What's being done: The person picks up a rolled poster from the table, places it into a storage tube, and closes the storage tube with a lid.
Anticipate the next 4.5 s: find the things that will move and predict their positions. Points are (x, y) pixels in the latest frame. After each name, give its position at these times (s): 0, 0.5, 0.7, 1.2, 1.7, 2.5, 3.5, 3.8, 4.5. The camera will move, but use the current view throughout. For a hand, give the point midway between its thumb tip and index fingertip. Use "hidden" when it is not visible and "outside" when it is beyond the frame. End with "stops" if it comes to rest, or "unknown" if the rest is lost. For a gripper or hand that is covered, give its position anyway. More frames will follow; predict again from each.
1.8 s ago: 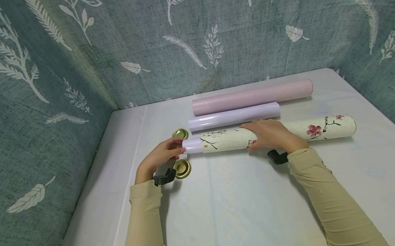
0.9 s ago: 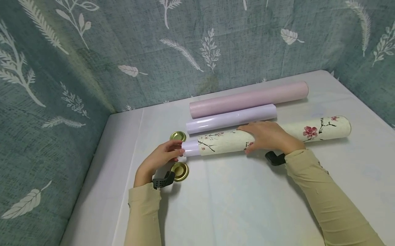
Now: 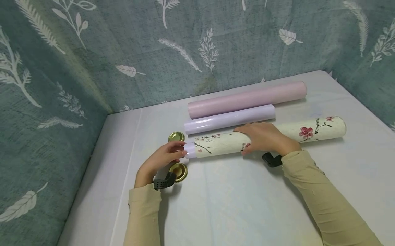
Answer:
gold metal lid: (178, 172) (178, 172) (178, 172) (178, 172) (178, 172) (178, 172) (178, 172) (178, 172) (181, 164)
left hand: (181, 148) (185, 148) (186, 148) (190, 147) (192, 149) (193, 149) (179, 154) (177, 159) (178, 154)

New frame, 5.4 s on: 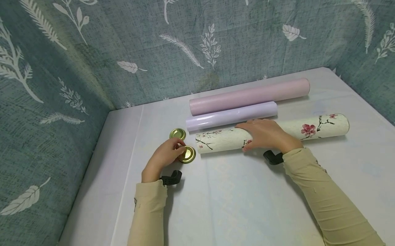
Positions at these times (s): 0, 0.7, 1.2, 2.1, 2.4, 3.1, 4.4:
gold metal lid: (186, 154) (187, 154) (185, 151) (187, 147) stops

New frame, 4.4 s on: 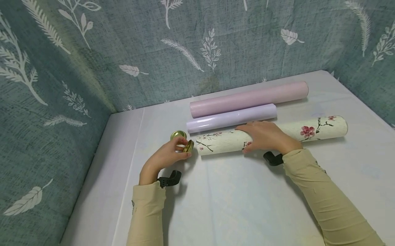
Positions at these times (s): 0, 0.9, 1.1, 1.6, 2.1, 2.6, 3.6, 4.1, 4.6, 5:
gold metal lid: (189, 147) (189, 144) (189, 145) (191, 144) (192, 145) (194, 144) (196, 146) stops
left hand: (185, 148) (186, 144) (186, 144) (188, 141) (190, 142) (192, 141) stops

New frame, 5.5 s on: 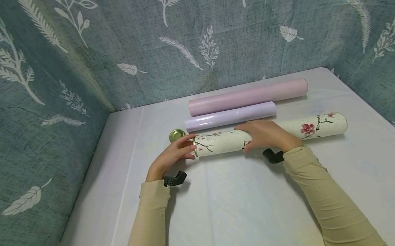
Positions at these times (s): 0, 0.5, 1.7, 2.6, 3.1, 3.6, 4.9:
left hand: (191, 141) (191, 144) (184, 135) (181, 127) (185, 130) (186, 135) (184, 131)
right hand: (233, 140) (233, 141) (233, 131) (235, 117) (236, 99) (234, 95) (238, 102)

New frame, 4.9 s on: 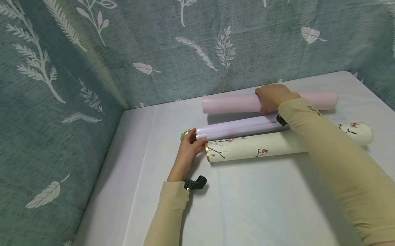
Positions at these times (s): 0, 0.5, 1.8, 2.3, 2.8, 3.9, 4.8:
rolled lavender-white poster: (243, 127) (237, 127) (217, 131) (207, 129) (205, 129) (197, 128) (190, 130)
pink storage tube: (270, 103) (277, 98) (293, 112) (298, 113) (298, 113) (298, 113) hidden
left hand: (197, 133) (190, 130) (174, 130) (165, 129) (170, 131) (166, 130) (160, 131)
right hand: (254, 105) (265, 102) (281, 113) stops

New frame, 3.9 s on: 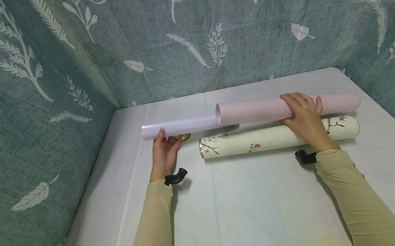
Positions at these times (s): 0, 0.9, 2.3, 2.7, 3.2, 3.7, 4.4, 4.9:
rolled lavender-white poster: (190, 125) (183, 127) (164, 127) (168, 126) (170, 126) (170, 125) (172, 124) (175, 123)
left hand: (159, 128) (153, 129) (132, 135) (135, 132) (138, 131) (136, 130) (139, 128) (139, 127)

